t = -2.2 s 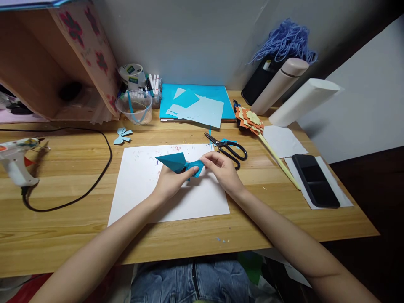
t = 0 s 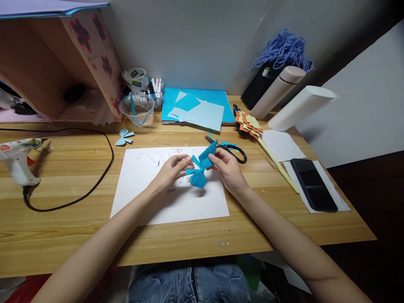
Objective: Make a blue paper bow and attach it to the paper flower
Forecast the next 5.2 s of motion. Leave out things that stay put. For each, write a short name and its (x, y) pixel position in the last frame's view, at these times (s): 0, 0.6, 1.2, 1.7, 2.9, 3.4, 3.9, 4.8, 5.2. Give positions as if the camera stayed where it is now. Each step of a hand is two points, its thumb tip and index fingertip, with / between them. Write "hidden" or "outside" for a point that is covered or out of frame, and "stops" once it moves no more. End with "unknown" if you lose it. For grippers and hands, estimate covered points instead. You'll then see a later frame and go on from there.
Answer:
bright blue paper bow: (202, 168) (197, 173) (194, 177) (192, 174) (192, 170) stops
left hand: (190, 156)/(192, 157) (203, 174)/(196, 182) (198, 176)/(191, 183) (190, 175)/(186, 162) (195, 172)/(190, 169) (195, 169)/(189, 167) (196, 171)/(190, 168) stops
right hand: (209, 155)/(209, 156) (205, 161)/(199, 158) (208, 170)/(192, 164) (208, 188)/(200, 183) (195, 178)/(198, 184) (196, 173)/(197, 176) (198, 170)/(198, 172) stops

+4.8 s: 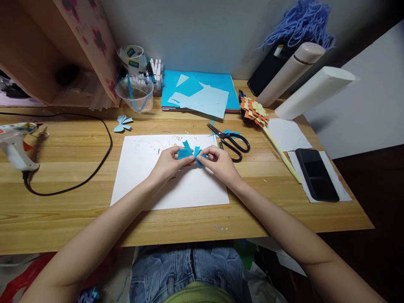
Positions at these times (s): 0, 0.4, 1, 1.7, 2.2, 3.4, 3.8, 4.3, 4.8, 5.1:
right hand: (198, 157)/(198, 158) (199, 157)/(198, 159) (199, 157)/(198, 160) (200, 157)/(200, 157) (201, 161)/(205, 144) (201, 159)/(202, 159) stops

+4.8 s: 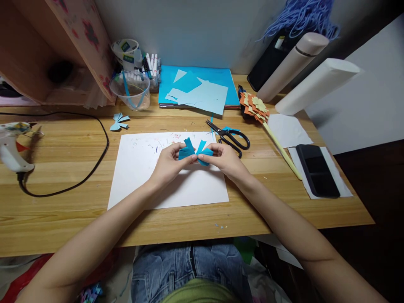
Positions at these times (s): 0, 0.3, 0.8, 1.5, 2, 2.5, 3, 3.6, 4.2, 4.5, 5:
left hand: (200, 157)/(192, 154) (199, 156)/(194, 150) (198, 156)/(194, 148) (198, 155)/(194, 148) (199, 155)/(194, 149) (198, 156)/(192, 147) (194, 153)/(185, 148) (193, 152)/(185, 148) (193, 155)/(186, 147) (195, 155)/(186, 146) (193, 150)/(195, 151)

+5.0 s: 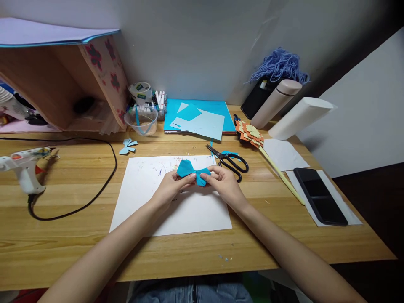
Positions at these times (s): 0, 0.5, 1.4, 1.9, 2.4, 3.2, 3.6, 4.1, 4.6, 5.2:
bright blue paper bow: (194, 173) (196, 182) (146, 169) (109, 173) (109, 167) (112, 171) (114, 170) (114, 163) (116, 166) (118, 169)
small pale blue paper bow: (128, 146) (128, 146) (128, 146) (125, 149) (128, 142) (118, 165) (120, 163) (117, 160) (121, 162) (123, 164)
left hand: (196, 174)/(197, 175) (199, 186)/(199, 182) (152, 169)/(153, 168) (108, 173)/(112, 174) (107, 164)/(112, 168) (111, 164)/(120, 163) (115, 162)/(122, 164) (111, 161)/(116, 160) (114, 162)/(119, 162) (120, 164)/(123, 164)
right hand: (201, 174)/(201, 175) (205, 167)/(199, 177) (200, 171)/(199, 175) (128, 148)/(129, 146) (133, 143)/(132, 142) (117, 162)/(123, 162) (118, 162)/(123, 161) (123, 143)/(131, 150) (120, 162)/(125, 153) (119, 155)/(125, 156)

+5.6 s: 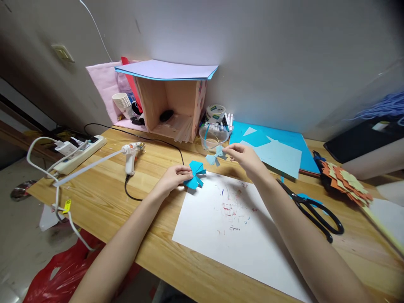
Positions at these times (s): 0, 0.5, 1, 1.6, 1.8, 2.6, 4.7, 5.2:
bright blue paper bow: (194, 175) (140, 193) (84, 193) (142, 175) (144, 175) (145, 176) (112, 185) (114, 186)
small pale blue paper bow: (216, 155) (222, 164) stops
white hot glue gun: (131, 155) (131, 155) (137, 153) (174, 178) (174, 179) (176, 180) (148, 165) (132, 172)
left hand: (197, 176)/(193, 172) (139, 188)/(141, 180) (82, 195)/(77, 191) (138, 173)/(133, 171) (140, 175)/(135, 171) (141, 177)/(136, 173) (105, 188)/(98, 188) (108, 188)/(100, 188)
right hand: (222, 149)/(224, 152) (180, 164)/(180, 165) (133, 163)/(134, 165) (172, 193)/(172, 199) (173, 194)/(171, 193) (173, 195)/(174, 196) (146, 174)/(146, 170) (156, 180)/(148, 179)

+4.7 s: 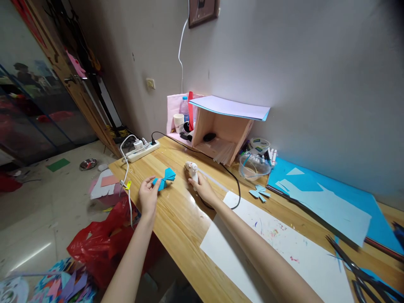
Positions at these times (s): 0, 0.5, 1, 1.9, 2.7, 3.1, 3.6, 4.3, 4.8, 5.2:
bright blue paper bow: (164, 178) (165, 179) (165, 179) (166, 180) (169, 182) (169, 182) (167, 181) (171, 195) (233, 191) (257, 189)
white hot glue gun: (192, 172) (191, 173) (192, 173) (195, 186) (191, 188) (191, 188) (192, 190) (182, 160) (185, 161) (185, 161)
left hand: (161, 179)/(154, 177) (162, 179)/(155, 177) (163, 179)/(156, 178) (162, 180)/(156, 178) (166, 182)/(159, 179) (166, 182)/(159, 179) (164, 181)/(158, 179) (167, 194)/(161, 189) (232, 188)/(223, 181) (258, 186)/(246, 180)
right hand: (190, 178)/(189, 175) (208, 185)/(205, 182) (202, 184)/(204, 182) (194, 198)/(191, 199) (190, 200)/(193, 209) (190, 200)/(192, 208) (191, 203)/(190, 204) (180, 165)/(180, 163) (258, 181)/(253, 181) (260, 186)/(259, 184)

